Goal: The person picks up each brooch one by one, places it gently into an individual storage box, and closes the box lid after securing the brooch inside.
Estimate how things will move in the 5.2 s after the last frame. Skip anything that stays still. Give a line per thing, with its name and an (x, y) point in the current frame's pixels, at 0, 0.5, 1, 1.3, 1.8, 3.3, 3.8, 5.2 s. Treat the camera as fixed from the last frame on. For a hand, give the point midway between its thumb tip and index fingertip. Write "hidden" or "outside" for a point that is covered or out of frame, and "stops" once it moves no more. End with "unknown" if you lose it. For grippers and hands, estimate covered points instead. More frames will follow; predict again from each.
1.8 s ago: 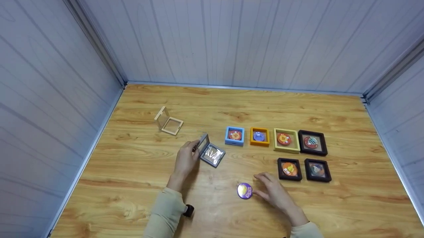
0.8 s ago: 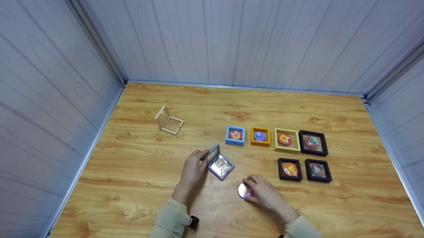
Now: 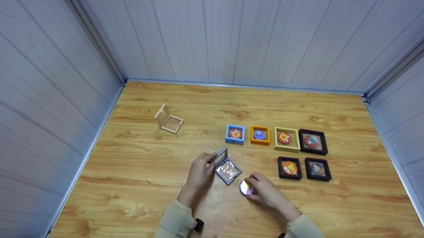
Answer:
gray hinged display box: (227, 169) (229, 171) (231, 173) (231, 173) (231, 173) (232, 174) stops
round purple brooch: (246, 188) (244, 183) (239, 178) (236, 176) stops
left hand: (213, 157) (217, 160) (218, 160) (219, 161) (219, 161) (219, 161) (218, 161) (226, 174)
right hand: (243, 187) (242, 182) (236, 177) (232, 175) (230, 173) (235, 174) (239, 173) (240, 175)

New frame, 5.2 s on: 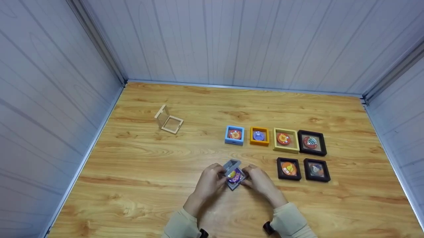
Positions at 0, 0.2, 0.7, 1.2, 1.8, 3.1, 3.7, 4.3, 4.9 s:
gray hinged display box: (233, 175) (233, 175) (234, 174) (233, 174) (233, 174) (233, 175) (235, 176) (241, 175) (249, 173)
round purple brooch: (233, 176) (233, 176) (233, 176) (233, 176) (233, 176) (233, 175) (235, 176) (241, 175) (249, 173)
left hand: (225, 174) (226, 176) (228, 179) (230, 182) (230, 185) (229, 184) (230, 180) (200, 149) (164, 118)
right hand: (239, 176) (239, 176) (240, 176) (240, 177) (240, 176) (242, 176) (243, 180) (248, 180) (255, 179)

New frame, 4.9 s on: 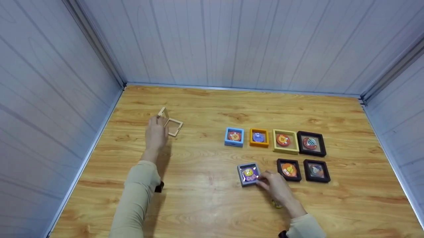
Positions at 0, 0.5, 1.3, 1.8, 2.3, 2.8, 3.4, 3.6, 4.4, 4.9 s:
gray hinged display box: (249, 175) (257, 172) (261, 167) stops
round purple brooch: (249, 175) (258, 172) (262, 167) (262, 164) stops
beige hinged display box: (170, 125) (170, 125) (169, 125) (170, 125) (172, 129) (178, 135) (186, 143) (190, 145) (203, 156) (211, 163)
left hand: (163, 121) (154, 117) (157, 123) (157, 123) (159, 128) (165, 134) (173, 141) (176, 144) (189, 153) (197, 158)
right hand: (255, 180) (263, 179) (266, 175) (266, 172) (266, 170) (270, 171) (268, 183) (267, 188) (268, 197) (269, 199)

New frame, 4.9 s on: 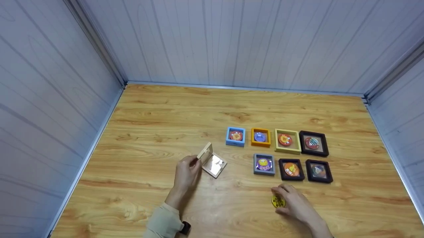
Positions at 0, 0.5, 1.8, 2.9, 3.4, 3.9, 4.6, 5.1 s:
beige hinged display box: (212, 163) (219, 169) (230, 177) stops
round yellow brooch: (278, 201) (278, 200) (258, 191) (236, 180) (232, 179) stops
left hand: (198, 158) (205, 162) (216, 169) stops
right hand: (271, 199) (271, 200) (252, 190) (229, 179) (225, 178) (225, 177) (228, 178) (238, 179)

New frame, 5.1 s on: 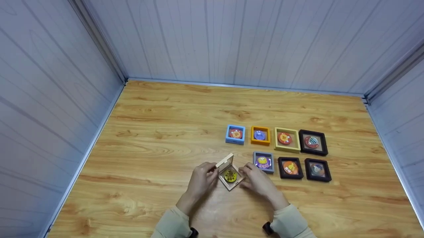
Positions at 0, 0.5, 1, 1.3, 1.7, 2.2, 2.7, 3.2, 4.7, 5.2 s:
left hand: (216, 166) (216, 167) (218, 169) (219, 171) (221, 173) (225, 179) (225, 181) (224, 181) (218, 172) unknown

